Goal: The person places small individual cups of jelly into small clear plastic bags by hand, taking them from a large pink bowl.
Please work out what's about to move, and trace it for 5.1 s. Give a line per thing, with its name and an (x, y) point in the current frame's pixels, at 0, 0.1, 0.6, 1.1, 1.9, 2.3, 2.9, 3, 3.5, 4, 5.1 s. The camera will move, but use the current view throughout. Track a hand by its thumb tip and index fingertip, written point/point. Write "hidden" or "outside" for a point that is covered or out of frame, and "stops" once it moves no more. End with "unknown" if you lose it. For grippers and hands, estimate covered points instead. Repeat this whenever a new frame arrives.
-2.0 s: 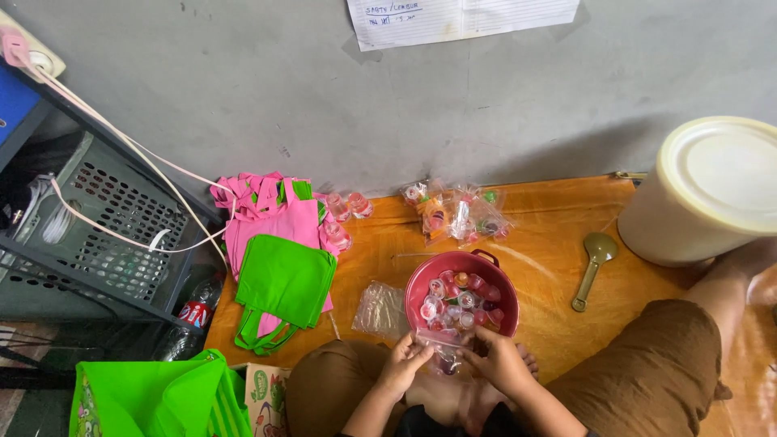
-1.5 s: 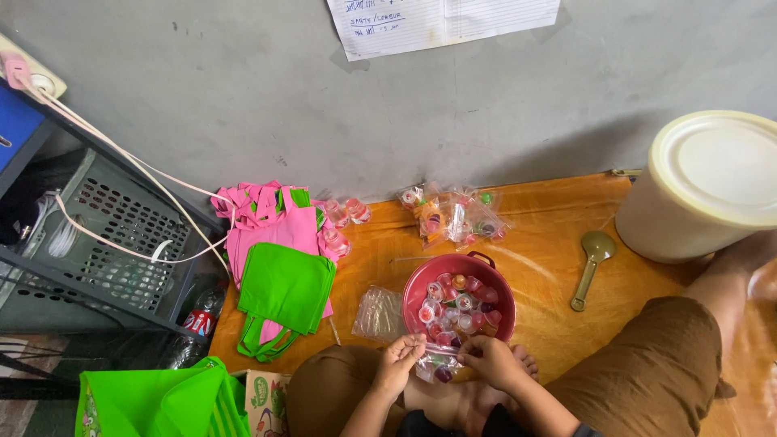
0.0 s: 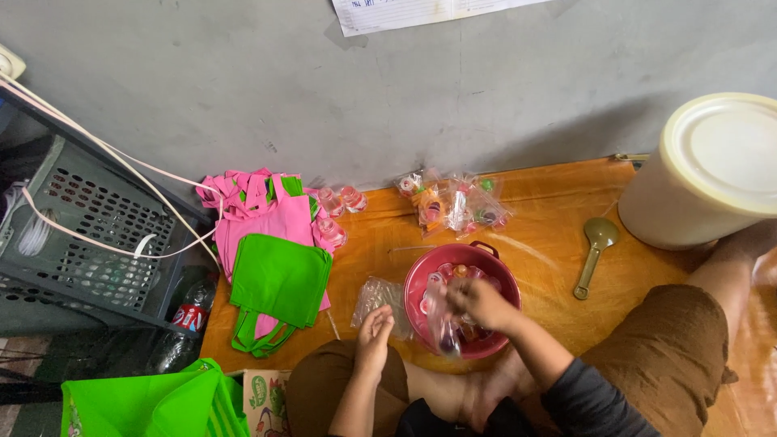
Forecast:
clear plastic bag of jelly cups: (444, 322) (449, 260) (480, 210) stops
large pink bowl: (463, 299) (463, 299) (463, 299) (461, 297) (462, 301) (457, 294) (461, 315) (458, 314) (459, 310) (456, 304) (456, 304)
stack of empty clear plastic bags: (381, 302) (381, 302) (381, 302) (384, 300) (384, 304) (376, 300) (367, 329) (366, 313) (367, 310) stops
left hand: (391, 319)/(390, 308) (373, 304)/(371, 296) (365, 311)/(365, 300) (358, 308)/(361, 302) (358, 292)/(359, 304) (360, 299)/(361, 298) (350, 309)/(353, 327) (341, 308)/(345, 302) (344, 304)/(347, 302) (383, 324)/(370, 305) (367, 306)/(364, 303)
right hand: (443, 290)/(444, 307) (466, 235)/(458, 248) (478, 343)/(472, 339) (476, 338)/(475, 326) (477, 326)/(481, 303) (454, 341)/(470, 313) (437, 368)/(433, 336) (439, 375)/(433, 342) (460, 353)/(453, 337) (454, 361)/(449, 348) (451, 347)/(446, 340)

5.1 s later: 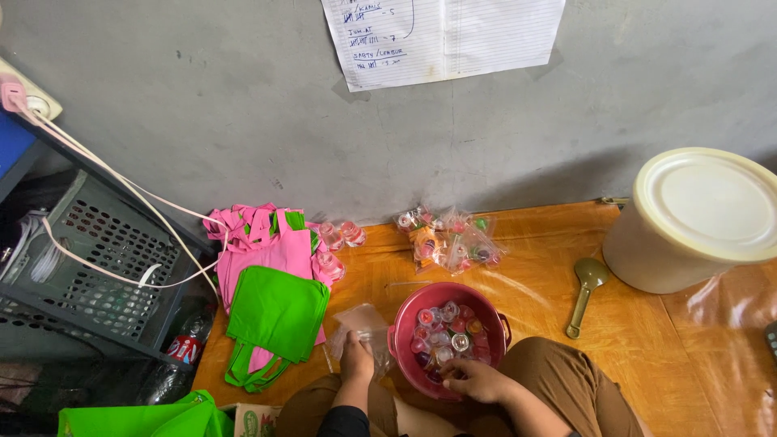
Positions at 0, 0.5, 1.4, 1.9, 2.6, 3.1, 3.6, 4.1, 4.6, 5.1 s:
small clear zip bag: hidden hidden hidden hidden hidden hidden hidden hidden (350, 330) (428, 419)
left hand: (362, 340)/(359, 337) (359, 334)/(355, 340) (355, 354)/(349, 336) (349, 353)/(343, 333) (348, 342)/(335, 324) (355, 340)/(348, 335) (352, 341)/(350, 338) (347, 347)/(344, 342) (357, 340)/(346, 333) (434, 413)/(420, 396)
right hand: (444, 383)/(439, 377) (444, 377)/(440, 370) (444, 381)/(442, 375) (444, 383)/(442, 376) (447, 384)/(442, 378) (447, 385)/(441, 376) (446, 387)/(442, 375) (445, 387)/(442, 377) (445, 386)/(442, 376) (422, 409)/(422, 396)

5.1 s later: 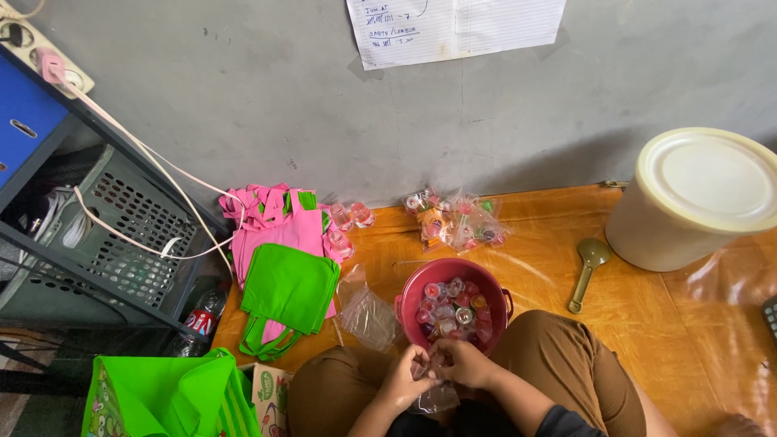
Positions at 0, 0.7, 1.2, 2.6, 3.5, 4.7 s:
small clear zip bag: (435, 386) (433, 363) (426, 378) (427, 347) (426, 342) (424, 336)
left hand: (441, 381)/(428, 365) (417, 353)/(422, 347) (428, 360)/(413, 371) (415, 351)/(411, 350) (406, 341)/(392, 351) (403, 344)/(401, 329)
right hand: (429, 376)/(430, 364) (443, 343)/(436, 340) (429, 369)/(424, 352) (443, 333)/(464, 341) (444, 327)/(445, 336) (448, 327)/(442, 328)

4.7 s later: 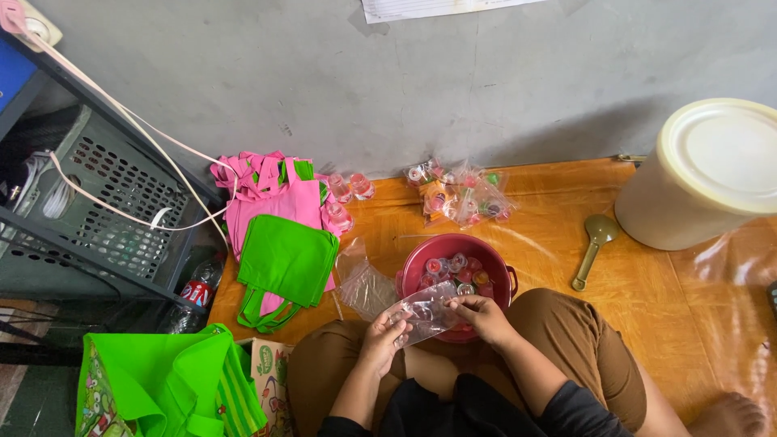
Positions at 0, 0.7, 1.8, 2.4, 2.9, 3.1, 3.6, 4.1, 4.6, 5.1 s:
small clear zip bag: (426, 313) (427, 313) (430, 336) (421, 325) (421, 326) (420, 326) (419, 325) (407, 314) (410, 313) (415, 315)
left hand: (405, 321)/(403, 305) (405, 319)/(400, 308) (446, 352)/(425, 311) (431, 334)/(418, 307) (428, 333)/(420, 312) (428, 332)/(420, 314) (427, 330)/(421, 313) (416, 323)/(402, 302) (420, 322)/(406, 300) (427, 325)/(412, 302)
right hand: (451, 304)/(445, 305) (450, 303)/(444, 310) (435, 331)/(426, 331) (442, 321)/(434, 310) (444, 317)/(441, 295) (452, 308)/(461, 282) (444, 342)/(444, 321) (443, 314)/(447, 308) (453, 330)/(443, 292) (449, 305)/(446, 283)

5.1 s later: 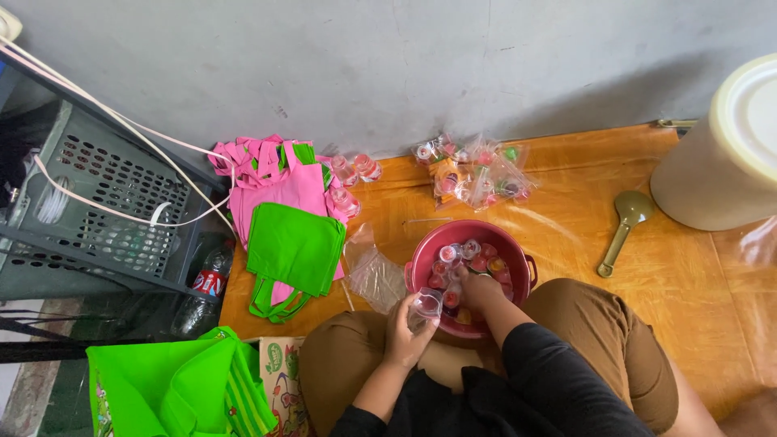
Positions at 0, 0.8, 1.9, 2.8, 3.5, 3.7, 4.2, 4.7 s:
small pale jelly cup: (448, 254) (446, 271) (430, 310) hidden hidden hidden hidden hidden
small pink jelly cup: hidden hidden (438, 280) (420, 304) (416, 314) stops
left hand: (436, 320)/(420, 295) (435, 319)/(421, 297) (436, 318)/(424, 296) (440, 314)/(425, 296) (434, 316)/(422, 296) (422, 309)/(417, 296) (427, 311)/(422, 300) (430, 313)/(425, 303)
right hand: (460, 295)/(457, 271) (443, 282)/(447, 262) (433, 287)/(435, 280) (419, 306)/(419, 287) (421, 296)/(411, 299) (440, 279)/(436, 273) (444, 320)/(458, 306) (435, 315)/(442, 306)

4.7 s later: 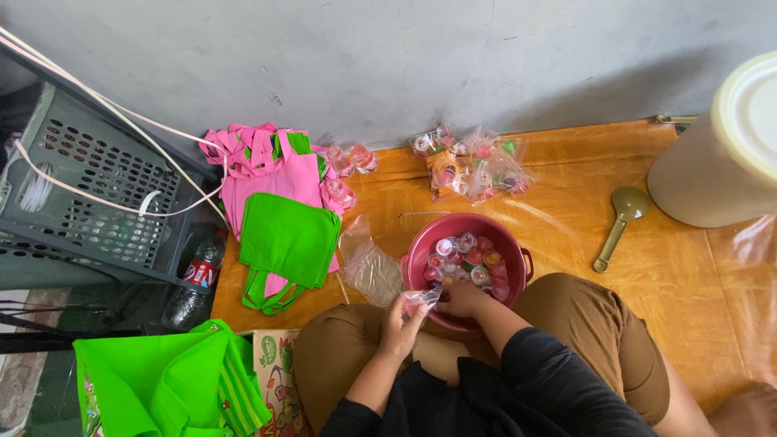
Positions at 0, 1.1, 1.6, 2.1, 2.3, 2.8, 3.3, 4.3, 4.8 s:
small clear zip bag: (420, 302) (417, 307) (424, 311) (422, 322) (419, 319) stops
small purple jelly cup: (444, 295) (418, 304) (419, 319) (429, 332) stops
left hand: (427, 305)/(422, 295) (437, 314)/(425, 291) (428, 320)/(422, 295) (424, 318)/(424, 312) (415, 311)/(415, 305) (413, 308)/(417, 305) (408, 304)/(414, 305) (415, 308)/(421, 300) (401, 298)/(404, 293)
right hand: (431, 306)/(438, 297) (423, 302)/(420, 294) (427, 316)/(418, 308) (427, 316)/(428, 312) (435, 307)/(434, 288) (436, 303)/(440, 305) (439, 300)/(441, 300) (431, 301)/(434, 304) (433, 297)/(436, 297)

